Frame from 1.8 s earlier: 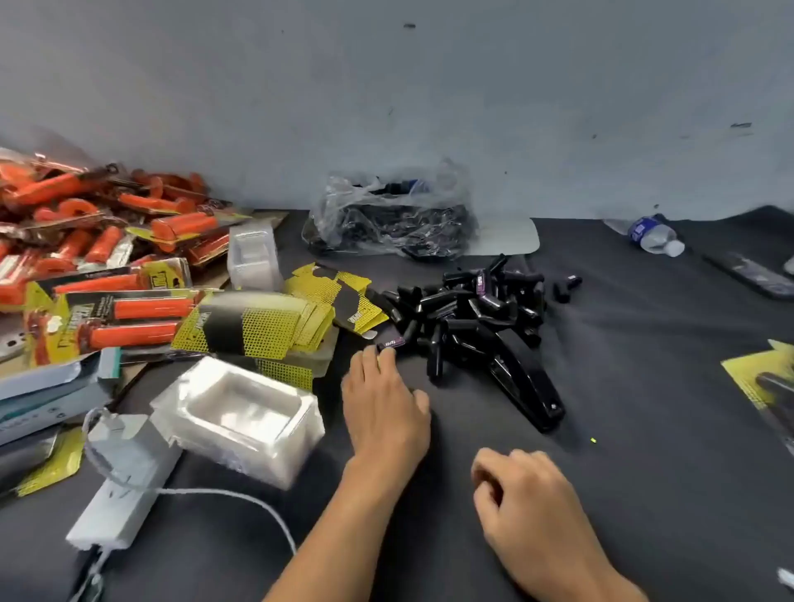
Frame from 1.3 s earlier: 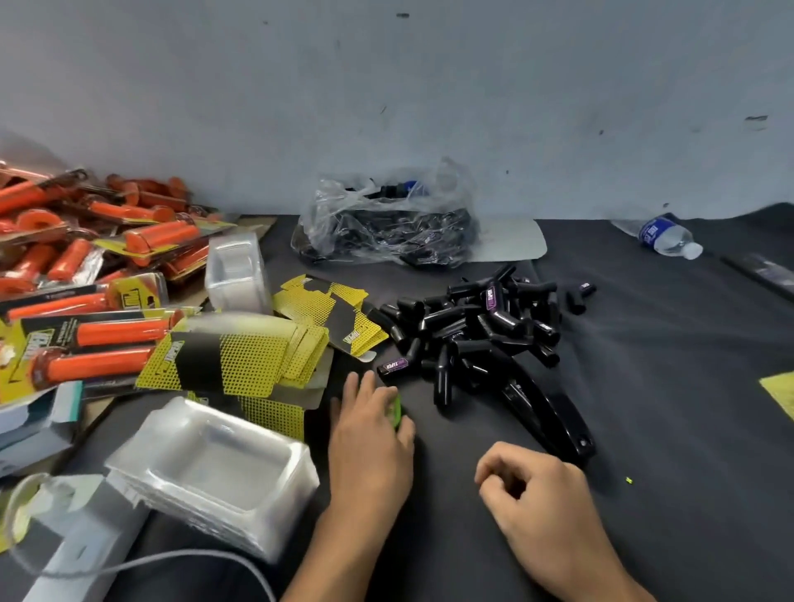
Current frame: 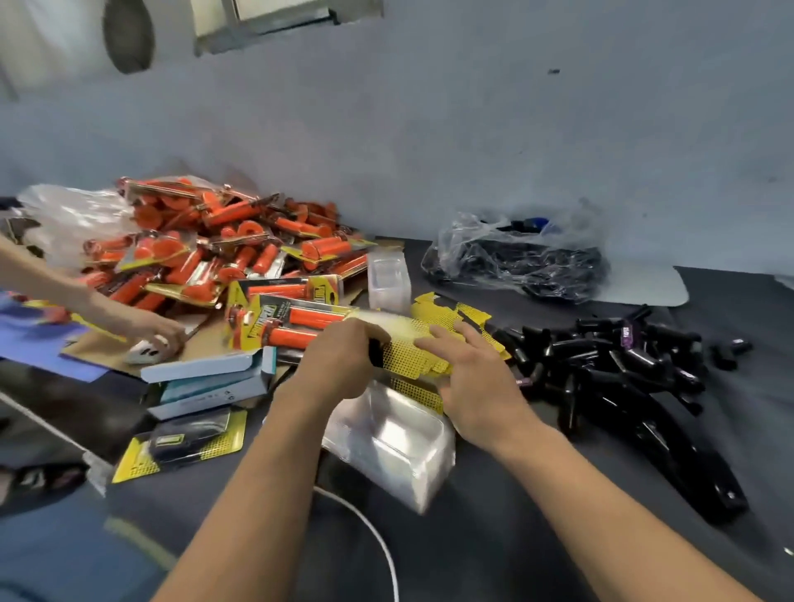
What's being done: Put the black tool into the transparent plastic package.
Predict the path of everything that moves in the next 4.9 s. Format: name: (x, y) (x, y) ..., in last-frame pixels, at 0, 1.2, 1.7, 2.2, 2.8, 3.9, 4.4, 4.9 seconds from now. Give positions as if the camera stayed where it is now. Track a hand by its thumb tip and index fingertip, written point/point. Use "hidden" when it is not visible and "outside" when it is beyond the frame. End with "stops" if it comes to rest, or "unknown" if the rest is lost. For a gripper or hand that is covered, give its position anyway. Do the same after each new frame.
yellow and black card with white back: (395, 348) (552, 498) (554, 500) (615, 520) stops
clear plastic blister shell: (391, 428) (395, 417) (424, 358) (684, 479) (684, 505) (608, 446) (572, 435) (569, 423)
left hand: (372, 368)/(389, 342) (352, 388)/(348, 290) (390, 355)/(375, 330) (604, 440)/(632, 425) (630, 458)/(647, 460) (578, 423)/(583, 396) (545, 407)/(576, 405) (544, 400)/(558, 383)
right hand: (436, 371)/(413, 332) (631, 575)/(595, 531) (610, 550)/(591, 510) (737, 499)/(716, 469) (731, 496)/(714, 487) (633, 450)/(622, 459) (662, 421)/(659, 405) (651, 376)/(656, 352)

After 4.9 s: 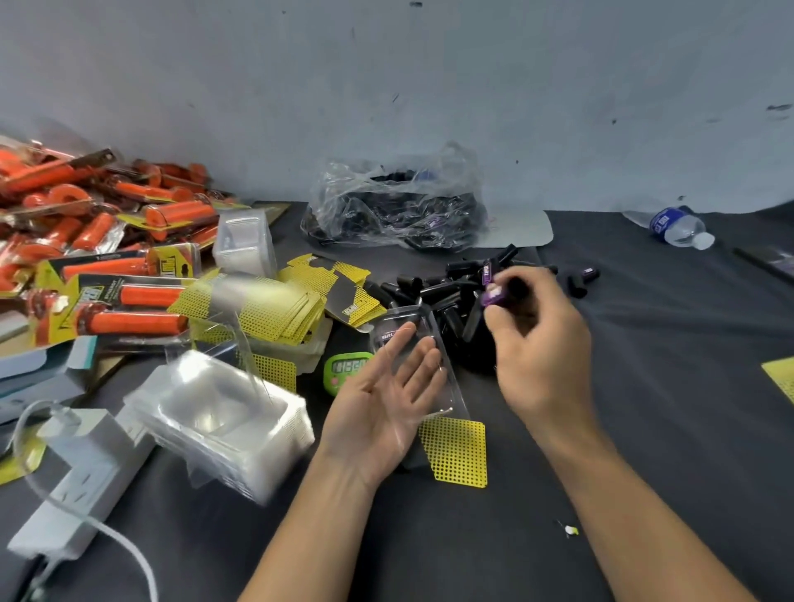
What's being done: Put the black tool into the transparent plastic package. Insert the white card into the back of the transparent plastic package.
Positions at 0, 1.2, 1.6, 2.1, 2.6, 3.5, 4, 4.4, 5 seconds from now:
yellow and black card with white back: (424, 447) (424, 447) (424, 447) (424, 447) (461, 472) (452, 482) (480, 483) (468, 486) (456, 455)
clear plastic blister shell: (417, 366) (449, 401) (446, 385) (416, 366) (413, 364) (412, 354) (417, 361) (407, 342) (409, 338)
black angled tool with purple label: (506, 293) (464, 376) (455, 390) (420, 363) (410, 357) (402, 347) (404, 352) (401, 345) (406, 340)
left hand: (396, 347)/(418, 328) (456, 391)/(464, 343) (438, 367)/(459, 341) (405, 357)/(422, 322) (398, 350)/(410, 320) (384, 352)/(397, 321) (379, 351)/(397, 328) (388, 347)/(403, 324) (396, 344)/(401, 318)
right hand: (495, 305)/(494, 280) (446, 381)/(465, 351) (471, 367)/(444, 352) (464, 403)/(451, 397) (454, 487)/(437, 404) (475, 462)/(471, 476) (479, 546)/(457, 476) (479, 502)/(445, 492) (468, 463)/(444, 444)

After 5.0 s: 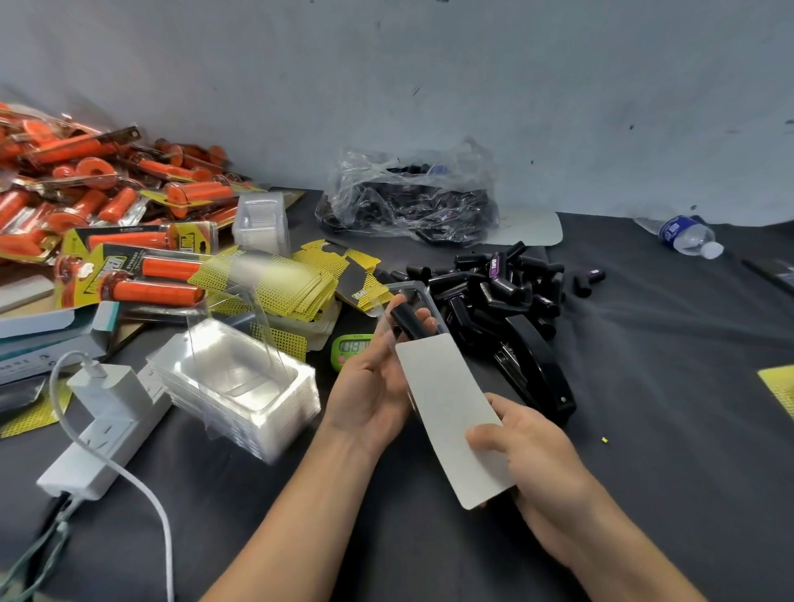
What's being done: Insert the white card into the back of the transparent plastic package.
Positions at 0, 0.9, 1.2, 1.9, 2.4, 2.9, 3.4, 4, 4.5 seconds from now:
yellow and black card with white back: (454, 420) (498, 395) (480, 416) (494, 482) (496, 441) (504, 468) (517, 464) (499, 480) (516, 471)
clear plastic blister shell: (416, 320) (471, 338) (467, 335) (445, 347) (450, 341) (469, 347) (476, 352) (473, 353) (482, 355)
black angled tool with purple label: (412, 323) hidden hidden (446, 346) (454, 343) (468, 353) (480, 352) (478, 355) (485, 357)
left hand: (403, 324)/(409, 302) (454, 360)/(448, 335) (441, 371)/(440, 346) (412, 356)/(408, 334) (430, 359)/(426, 341) (441, 372)/(444, 346) (452, 379)/(432, 315) (448, 387)/(435, 324) (454, 395)/(449, 347)
right hand: (464, 440)/(442, 421) (498, 405)/(498, 384) (487, 424)/(495, 398) (493, 481)/(448, 445) (502, 449)/(473, 421) (491, 416)/(479, 418) (503, 415)/(487, 425) (479, 415)/(478, 431) (495, 408)/(485, 430)

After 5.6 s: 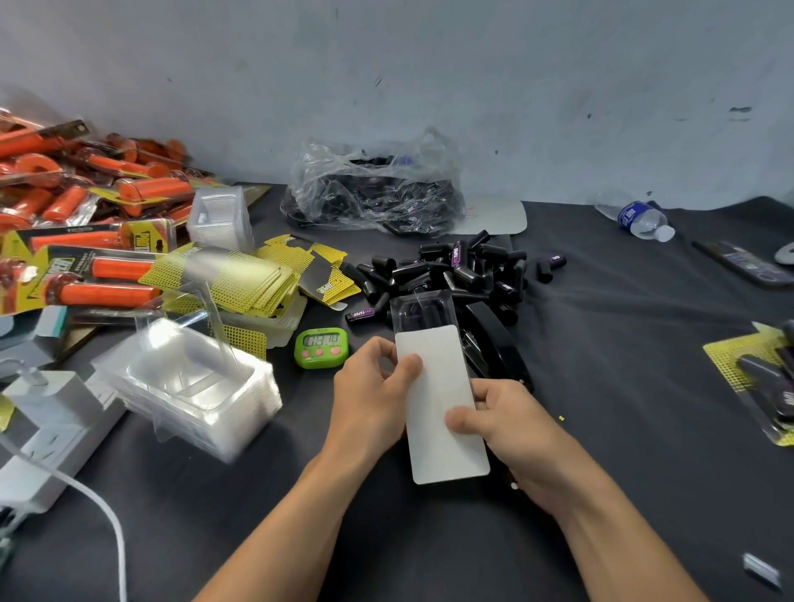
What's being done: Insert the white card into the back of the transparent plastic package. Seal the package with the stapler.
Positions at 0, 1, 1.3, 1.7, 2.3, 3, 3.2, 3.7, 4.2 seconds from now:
yellow and black card with white back: (440, 403) (411, 390) (426, 356) (379, 373) (408, 379) (414, 360) (404, 364) (373, 352) (357, 340)
clear plastic blister shell: (428, 335) (411, 390) (433, 352) (382, 368) (403, 376) (411, 358) (401, 361) (373, 346) (356, 337)
black angled tool with purple label: hidden hidden hidden (380, 354) (392, 385) (401, 356) (395, 358) (367, 350) (347, 340)
black stapler: (496, 345) (496, 345) (496, 345) (496, 345) (496, 345) (496, 345) (496, 345) (479, 376) (473, 373)
left hand: (412, 349)/(404, 364) (377, 328)/(379, 326) (431, 344)/(407, 315) (388, 352)/(410, 318) (367, 317)/(380, 316) (410, 338)/(426, 334) (402, 346)/(404, 337) (379, 339)/(370, 324) (353, 323)/(351, 311)
right hand: (444, 418)/(427, 406) (442, 428)/(433, 437) (449, 399)/(469, 412) (412, 393)/(449, 397) (446, 410)/(449, 413) (440, 411)/(443, 403) (512, 345)/(492, 361) (516, 422)/(508, 382) (441, 402)/(469, 352)

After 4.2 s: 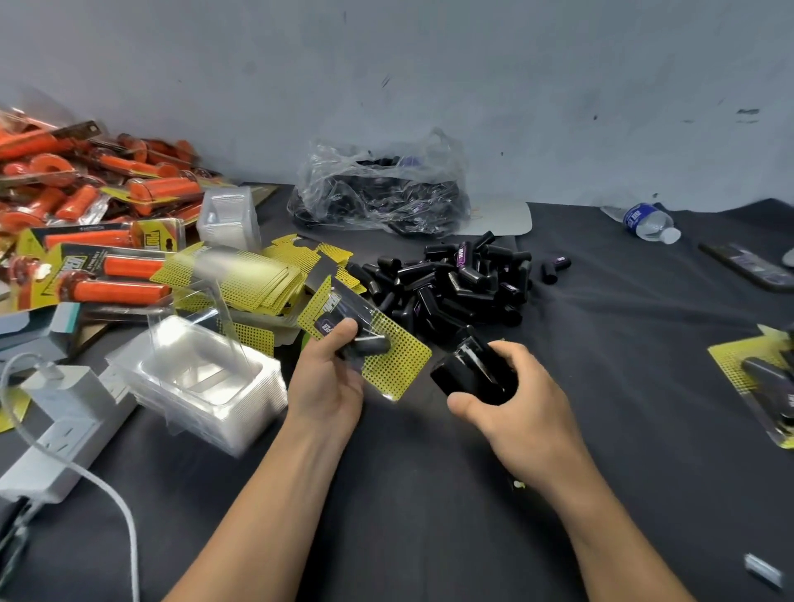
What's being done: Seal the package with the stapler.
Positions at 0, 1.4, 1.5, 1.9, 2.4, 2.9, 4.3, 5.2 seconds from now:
yellow and black card with white back: (363, 339) (392, 327) (392, 328) (399, 335) (391, 361) (399, 353) (422, 355) (412, 362)
clear plastic blister shell: (362, 336) (387, 325) (387, 326) (394, 331) (390, 355) (400, 347) (423, 351) (411, 363)
black angled tool with purple label: (354, 339) (380, 340) (380, 339) (386, 345) (380, 352) (393, 352) (411, 360) (407, 378)
black stapler: (478, 372) (444, 400) (444, 399) (449, 402) (490, 397) hidden (529, 382) (529, 382)
left hand: (359, 322)/(357, 310) (382, 324)/(392, 298) (384, 326)/(395, 303) (388, 327)/(401, 305) (394, 334)/(397, 328) (408, 334)/(411, 325) (385, 314)/(402, 304) (368, 318)/(384, 315)
right hand: (446, 400)/(474, 352) (430, 425)/(431, 375) (431, 426)/(431, 375) (436, 422)/(433, 380) (488, 356)/(482, 369) (427, 392)/(429, 365) (436, 375)/(427, 359) (467, 384)/(436, 382)

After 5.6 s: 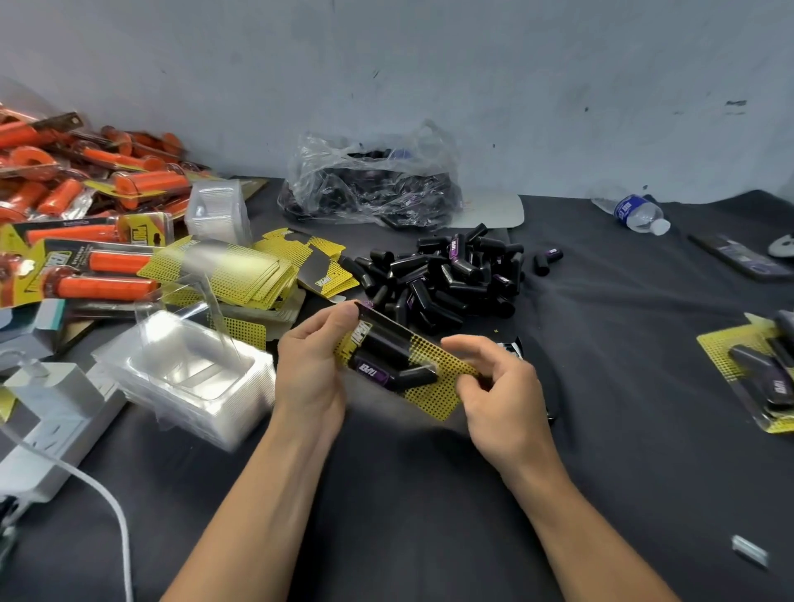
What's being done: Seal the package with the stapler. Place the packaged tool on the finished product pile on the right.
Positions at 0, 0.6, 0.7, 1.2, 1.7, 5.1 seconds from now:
yellow and black card with white back: (404, 360) (410, 352) (428, 327) (429, 352) (589, 321) hidden
clear plastic blister shell: (401, 360) (405, 351) (424, 324) (430, 347) (593, 313) hidden
black angled tool with purple label: (391, 372) (400, 347) (421, 324) (424, 347) (592, 307) hidden
left hand: (360, 307)/(363, 304) (347, 313)/(358, 316) (350, 308)/(373, 313) (400, 345)/(405, 332) (560, 343)/(593, 355) (366, 278)/(365, 260)
right hand: (463, 376)/(439, 346) (469, 362)/(460, 346) (478, 356)/(473, 344) (444, 398)/(427, 367) (611, 368)/(632, 364) (366, 214)/(356, 212)

